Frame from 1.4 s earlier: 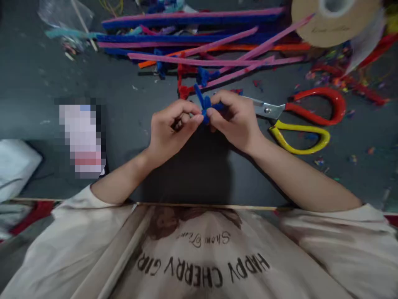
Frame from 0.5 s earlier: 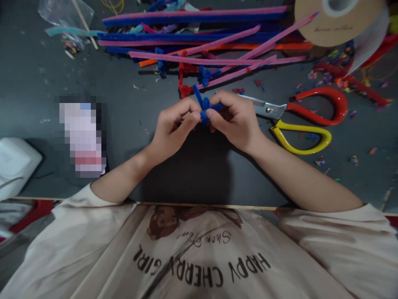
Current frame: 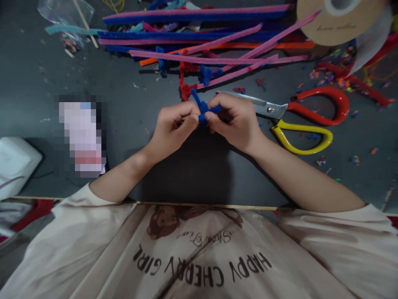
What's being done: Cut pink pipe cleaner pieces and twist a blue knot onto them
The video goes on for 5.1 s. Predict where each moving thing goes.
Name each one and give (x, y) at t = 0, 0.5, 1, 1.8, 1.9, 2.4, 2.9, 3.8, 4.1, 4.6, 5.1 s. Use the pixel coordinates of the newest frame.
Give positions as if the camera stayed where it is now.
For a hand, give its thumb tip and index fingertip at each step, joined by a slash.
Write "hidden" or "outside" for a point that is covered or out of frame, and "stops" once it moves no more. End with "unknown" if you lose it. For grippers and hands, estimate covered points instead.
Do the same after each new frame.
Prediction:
blue pipe cleaner knot: (203, 110) (204, 109) (207, 105) (205, 111) (205, 111) (205, 113) (206, 112) (209, 102) (207, 107) (206, 109) (205, 112)
left hand: (204, 112)/(190, 131) (206, 113)/(194, 129) (206, 111)/(201, 124) (197, 105)/(192, 120) (196, 104)/(191, 121) (201, 115)/(195, 131) (204, 116)/(198, 129) (204, 111)/(202, 120) (200, 108)/(192, 121) (202, 109)/(192, 125) (195, 109)/(187, 129)
right hand: (203, 115)/(206, 118) (197, 117)/(206, 119) (202, 106)/(208, 111) (200, 110)/(209, 115) (201, 108)/(210, 115) (199, 116)/(208, 119) (202, 115)/(208, 120) (209, 102)/(207, 101) (203, 107)/(203, 105) (201, 107)/(202, 110) (202, 112)/(207, 117)

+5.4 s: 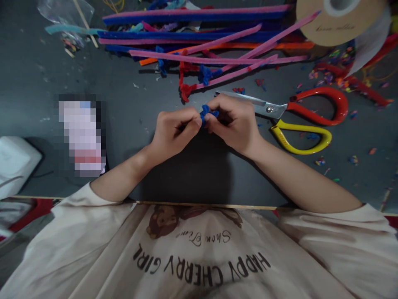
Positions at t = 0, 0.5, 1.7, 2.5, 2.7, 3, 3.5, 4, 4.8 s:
blue pipe cleaner knot: (205, 114) (205, 115) (207, 105) (206, 110) (206, 109) (203, 106) (205, 104) (206, 106) (204, 110)
left hand: (202, 118)/(192, 136) (204, 114)/(191, 130) (201, 107)/(202, 101) (203, 110)/(201, 111) (204, 109)/(200, 109) (194, 101)/(193, 104) (198, 102)/(198, 113) (202, 110)/(203, 121) (198, 103)/(195, 114)
right hand: (200, 118)/(205, 120) (198, 120)/(203, 122) (216, 97)/(208, 100) (210, 104)/(209, 106) (210, 101)/(208, 106) (214, 100)/(206, 93) (211, 101)/(214, 115) (210, 99)/(215, 117) (211, 102)/(211, 110)

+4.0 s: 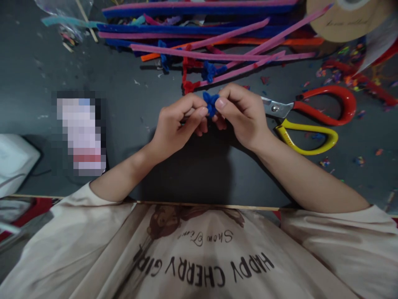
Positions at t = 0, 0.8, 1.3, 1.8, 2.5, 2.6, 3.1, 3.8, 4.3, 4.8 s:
blue pipe cleaner knot: (210, 104) (209, 108) (210, 103) (210, 103) (206, 104) (207, 105) (205, 107) (200, 103) (190, 112) (192, 118)
pink pipe cleaner: (223, 57) (223, 57) (223, 57) (223, 57) (223, 57) (223, 57) (223, 57) (223, 57) (227, 58) (244, 50)
left hand: (207, 108)/(207, 120) (203, 101)/(199, 112) (209, 110)/(207, 121) (204, 103)/(203, 116) (200, 99)/(206, 103) (202, 100)/(206, 106) (208, 107)/(204, 113) (204, 112)/(201, 105) (199, 108)/(200, 105) (179, 88)/(152, 48)
right hand: (216, 96)/(219, 116) (216, 100)/(216, 109) (210, 103)/(211, 105) (219, 94)/(210, 99) (214, 102)/(213, 103) (215, 102)/(213, 103) (210, 111)/(214, 114) (216, 110)/(204, 112) (240, 62)/(239, 56) (273, 41)/(264, 49)

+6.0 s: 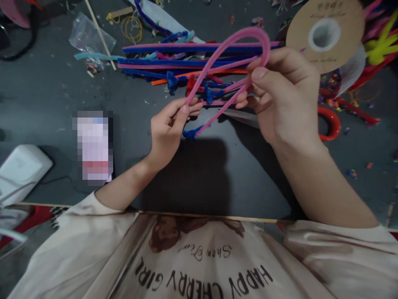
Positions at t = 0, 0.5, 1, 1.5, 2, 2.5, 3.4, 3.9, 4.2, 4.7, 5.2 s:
pink pipe cleaner: (255, 32) (278, 45) (288, 84) (299, 77) (296, 80) (253, 109) (235, 131) (205, 130) (198, 126) stops
left hand: (189, 104)/(197, 101) (192, 108)/(202, 106) (205, 122)/(207, 100) (207, 125)/(202, 111) (201, 122)/(205, 119) (171, 111)/(165, 103) (167, 120)/(167, 117) (164, 123)/(160, 116) (161, 119)/(157, 115) (157, 118)/(158, 113) (156, 115)/(152, 114)
right hand: (247, 74)/(250, 69) (270, 75)/(279, 69) (206, 115)/(207, 109) (216, 102)/(213, 105) (211, 107)/(211, 109) (258, 112)/(265, 120) (233, 134)/(237, 132) (239, 132)/(245, 120) (239, 130)/(232, 138) (232, 134)/(229, 135) (234, 137)/(229, 141)

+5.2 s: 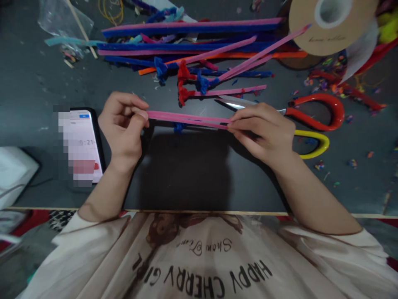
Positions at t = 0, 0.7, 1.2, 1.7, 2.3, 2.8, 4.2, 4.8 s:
pink pipe cleaner: (189, 120) (189, 121) (195, 121) (235, 125) (213, 145) (213, 154) (192, 149) (192, 154)
scissors with red and yellow handles: (282, 116) (282, 116) (282, 116) (282, 116) (282, 116) (282, 116) (272, 176) hidden
left hand: (145, 109)/(141, 107) (145, 112)/(144, 107) (149, 113)/(148, 110) (191, 152)/(193, 151) (210, 149)/(207, 149) (212, 149)/(206, 155) (196, 122)/(207, 121) (205, 131)/(204, 131)
right hand: (231, 130)/(226, 135) (233, 134)/(229, 139) (236, 133)/(236, 138) (277, 94)/(280, 94) (215, 140)/(223, 131) (224, 151)/(221, 143) (307, 196)/(257, 182) unknown

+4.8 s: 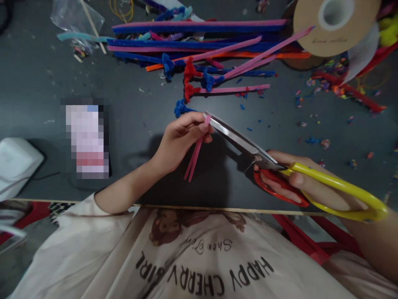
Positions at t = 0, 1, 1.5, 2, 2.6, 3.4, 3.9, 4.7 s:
blue pipe cleaner knot: (183, 109) (183, 109) (183, 109) (183, 109) (183, 109) (183, 109) (183, 109) (192, 115)
pink pipe cleaner: (197, 148) (203, 152) (204, 141) (206, 128) (208, 121) (212, 123) (211, 122) (214, 120)
scissors with red and yellow handles: hidden (271, 168) (294, 123) (298, 117) stops
short pink pipe cleaner pieces: hidden (196, 163) (207, 146) (206, 131) stops
left hand: (211, 125)/(209, 126) (213, 131)/(214, 128) (194, 116)/(193, 116) (207, 127)/(202, 127) (201, 121)/(199, 123) (200, 125)/(201, 130) (194, 119)/(199, 125) (192, 116)/(199, 112)

